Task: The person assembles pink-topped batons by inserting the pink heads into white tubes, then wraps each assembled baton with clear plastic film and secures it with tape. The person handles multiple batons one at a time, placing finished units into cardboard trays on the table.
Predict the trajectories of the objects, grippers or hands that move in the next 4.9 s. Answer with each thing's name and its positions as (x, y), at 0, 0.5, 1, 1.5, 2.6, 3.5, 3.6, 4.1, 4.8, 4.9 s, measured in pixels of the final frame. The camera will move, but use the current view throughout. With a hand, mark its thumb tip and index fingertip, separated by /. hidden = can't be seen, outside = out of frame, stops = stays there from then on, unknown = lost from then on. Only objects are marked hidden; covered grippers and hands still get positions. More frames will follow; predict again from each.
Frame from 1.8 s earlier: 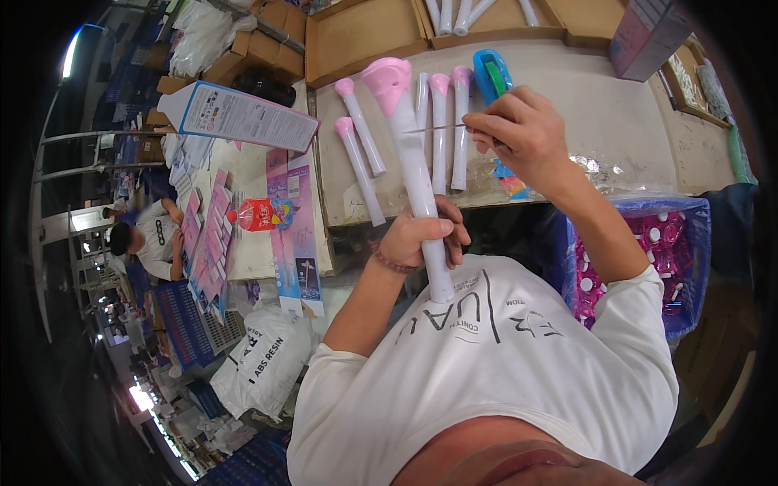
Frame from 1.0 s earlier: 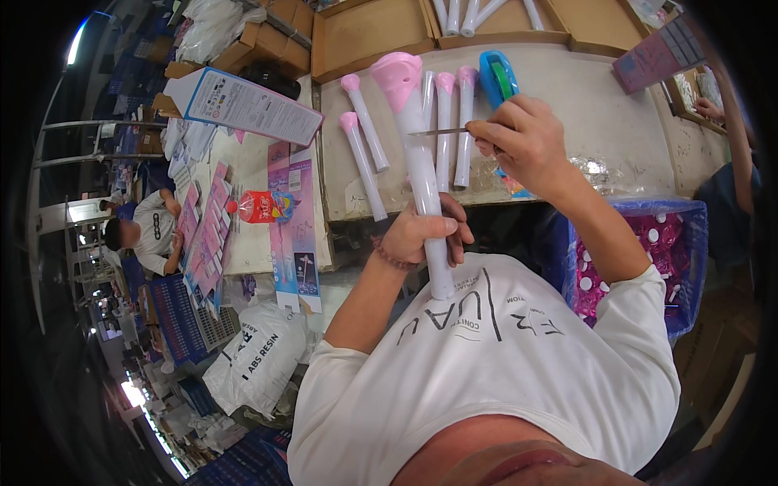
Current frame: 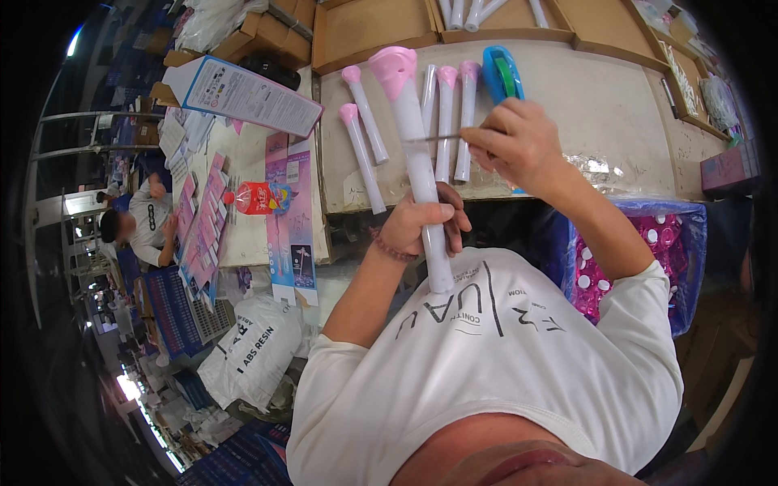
white baton with pink head: (418, 165) (419, 167) (419, 164) (410, 163) (396, 167) (404, 153) (409, 154) (451, 162) (488, 123) (495, 129)
thin metal blade: (438, 139) (438, 135) (439, 125) hidden hidden (577, 128) stops
salmon-brown cloth: (451, 219) (452, 219) (451, 218) (443, 218) (538, 102) (457, 160) (455, 160) (425, 123) (476, 112) (490, 86)
left hand: (444, 211)/(455, 205) (445, 213)/(455, 208) (445, 212)/(455, 206) (424, 190)/(449, 186) (374, 187)/(434, 175) (424, 191)/(415, 188) (425, 190)/(414, 187) (460, 209)/(454, 204) (473, 179)/(463, 155) (475, 183)/(461, 163)
right hand: (475, 145)/(469, 136) (475, 147)/(468, 136) (478, 141)/(467, 125) (492, 119)/(489, 109) (582, 93)/(553, 85) (473, 143)/(453, 146) (473, 146)/(452, 151) (474, 120)/(456, 97) (496, 87)/(491, 82) (519, 68)/(507, 63)

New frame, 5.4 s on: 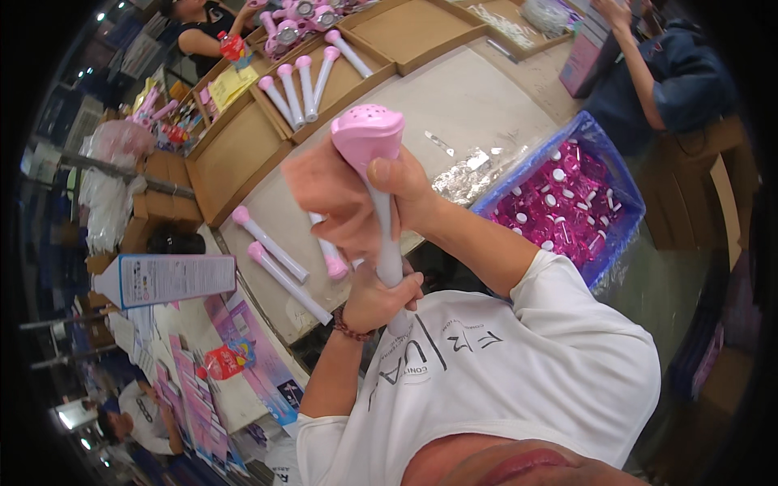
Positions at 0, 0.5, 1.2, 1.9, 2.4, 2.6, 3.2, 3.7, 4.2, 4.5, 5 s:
white baton with pink head: (384, 221) (347, 203) (337, 227) (358, 204) (356, 252) (350, 262) (313, 257) (264, 296) (250, 305) (279, 277) (267, 271)
salmon-brown cloth: (337, 197) (305, 208) (287, 255) (305, 260) (297, 219) (280, 269) (336, 270) (364, 315) (388, 241) (363, 275) (388, 227)
left hand: (415, 283)/(408, 275) (371, 239)/(348, 218) (369, 334)/(375, 312) (357, 279)/(337, 253) (350, 294)/(345, 283) (369, 324)/(371, 318) (321, 326)/(332, 261) (215, 290)/(219, 260) (222, 307)/(219, 276) (240, 263)/(246, 245) (272, 256)/(285, 240)
right hand: (371, 169)/(333, 160) (301, 207)/(306, 196) (288, 234)/(270, 217) (301, 248)/(313, 240) (312, 232)/(317, 189) (301, 278)/(279, 219) (321, 297)/(332, 277) (342, 322)/(349, 300) (405, 215)/(368, 227) (379, 248)/(347, 279) (437, 202)/(369, 197)

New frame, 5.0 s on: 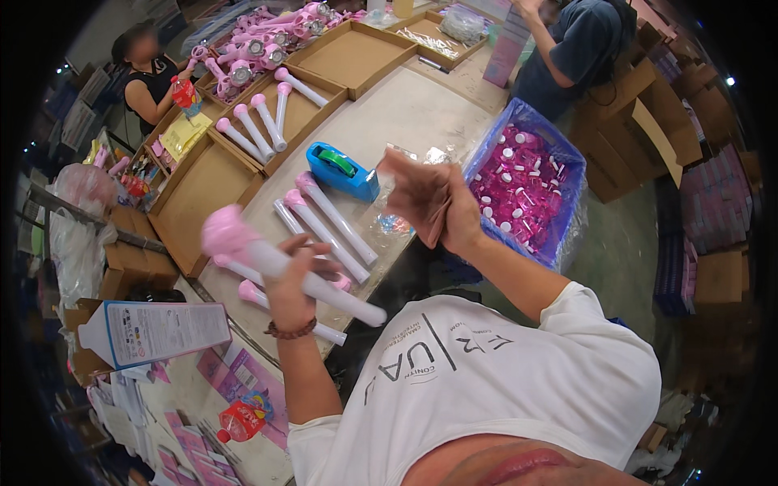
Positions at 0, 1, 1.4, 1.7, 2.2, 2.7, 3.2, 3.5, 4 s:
white baton with pink head: (295, 275) (416, 292) (362, 245) (295, 256) (346, 215) (367, 205) (389, 200) stops
salmon-brown cloth: (417, 194) (410, 297) (389, 209) (398, 267) (410, 285) hidden hidden hidden hidden
left hand: (302, 255)/(309, 240) (427, 299)/(434, 266) (373, 244)/(356, 221) (295, 231)/(298, 221) (276, 255)/(293, 243) (651, 429)/(660, 447) (669, 382)/(678, 399) (666, 384)/(677, 399) (657, 405)/(670, 414)
right hand: (455, 161)/(394, 174) (422, 274)/(412, 290) (407, 219)/(377, 206) (396, 260)/(385, 233) (392, 256)/(393, 256) (413, 244)/(416, 252) (425, 240)/(426, 250) stops

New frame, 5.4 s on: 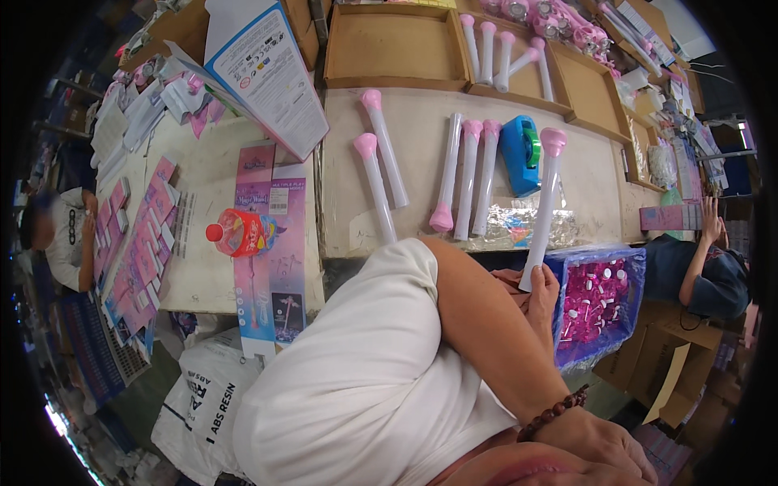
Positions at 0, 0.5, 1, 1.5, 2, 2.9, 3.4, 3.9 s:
white baton with pink head: (543, 209) (545, 204) (571, 216) (556, 199) (520, 164) (500, 176) (539, 119) (565, 90)
salmon-brown cloth: (511, 284) (520, 277) (553, 282) (547, 281) (551, 230) (557, 155) (593, 140) (578, 128)
left hand: outside (641, 480)/outside (677, 430)/(674, 441) (584, 220)/(572, 206) (543, 168)/(535, 169) (511, 165)/(518, 179) (486, 144)/(469, 124) (456, 209)/(443, 200)
right hand: (537, 264)/(526, 267) (541, 260)/(530, 264) (565, 270)/(557, 265) (562, 270)/(552, 249) (575, 222)/(569, 207) (577, 125)/(554, 122) (604, 116)/(588, 116) (581, 107)/(589, 113)

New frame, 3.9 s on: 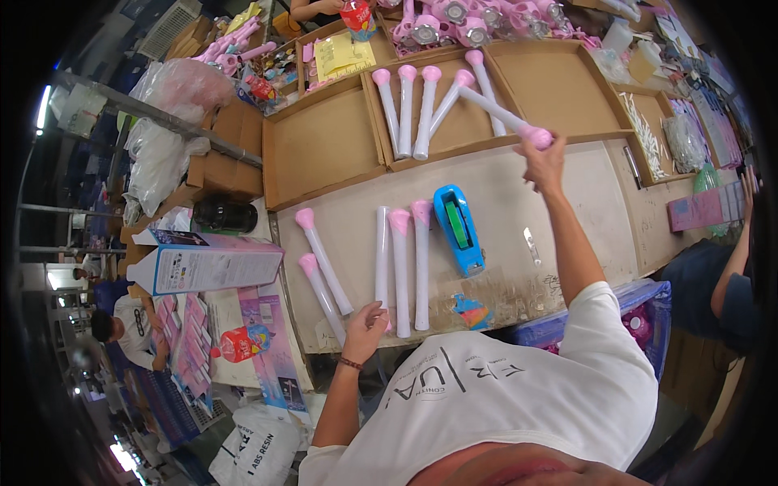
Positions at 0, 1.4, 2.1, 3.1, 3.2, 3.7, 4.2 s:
white baton with pink head: (503, 115) (465, 96) stops
salmon-brown cloth: (530, 164) (423, 292) (384, 329) (416, 338) (408, 339) (428, 339) (440, 288)
left hand: (383, 316)/(378, 303) (371, 346)/(375, 328) (368, 322)/(378, 311) (408, 338)/(414, 325) (381, 325)/(400, 322) (387, 332)/(385, 303) (403, 277)/(411, 256)
right hand: (522, 136)/(544, 133) (440, 292)/(438, 253) (434, 340)/(414, 313) (437, 350)/(432, 332) (434, 341)/(426, 330) (443, 339)/(465, 306) (460, 278)/(461, 229)

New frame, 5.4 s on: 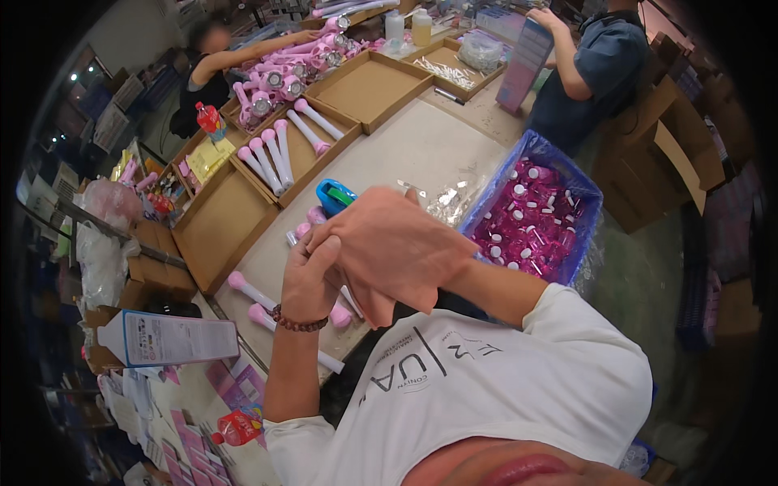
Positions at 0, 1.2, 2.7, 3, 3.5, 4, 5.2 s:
salmon-brown cloth: (393, 252) (343, 300) (351, 315) (359, 311) (366, 285) (346, 272) (362, 271)
plastic bottle with red label and cap: (242, 428) (242, 428) (242, 428) (242, 424) (234, 384) (288, 322) (262, 323)
left hand: (330, 245)/(337, 236) (272, 360)/(275, 356) (237, 437)/(226, 468) (249, 421)/(233, 447) (254, 381)/(222, 390) (309, 333)/(276, 297) (280, 334)/(237, 318)
right hand: (408, 196)/(372, 219) (350, 270)/(339, 277) (346, 275)/(336, 298) (358, 269)/(349, 288) (377, 253)/(365, 263) (361, 240)/(341, 256) (381, 236)/(358, 252)

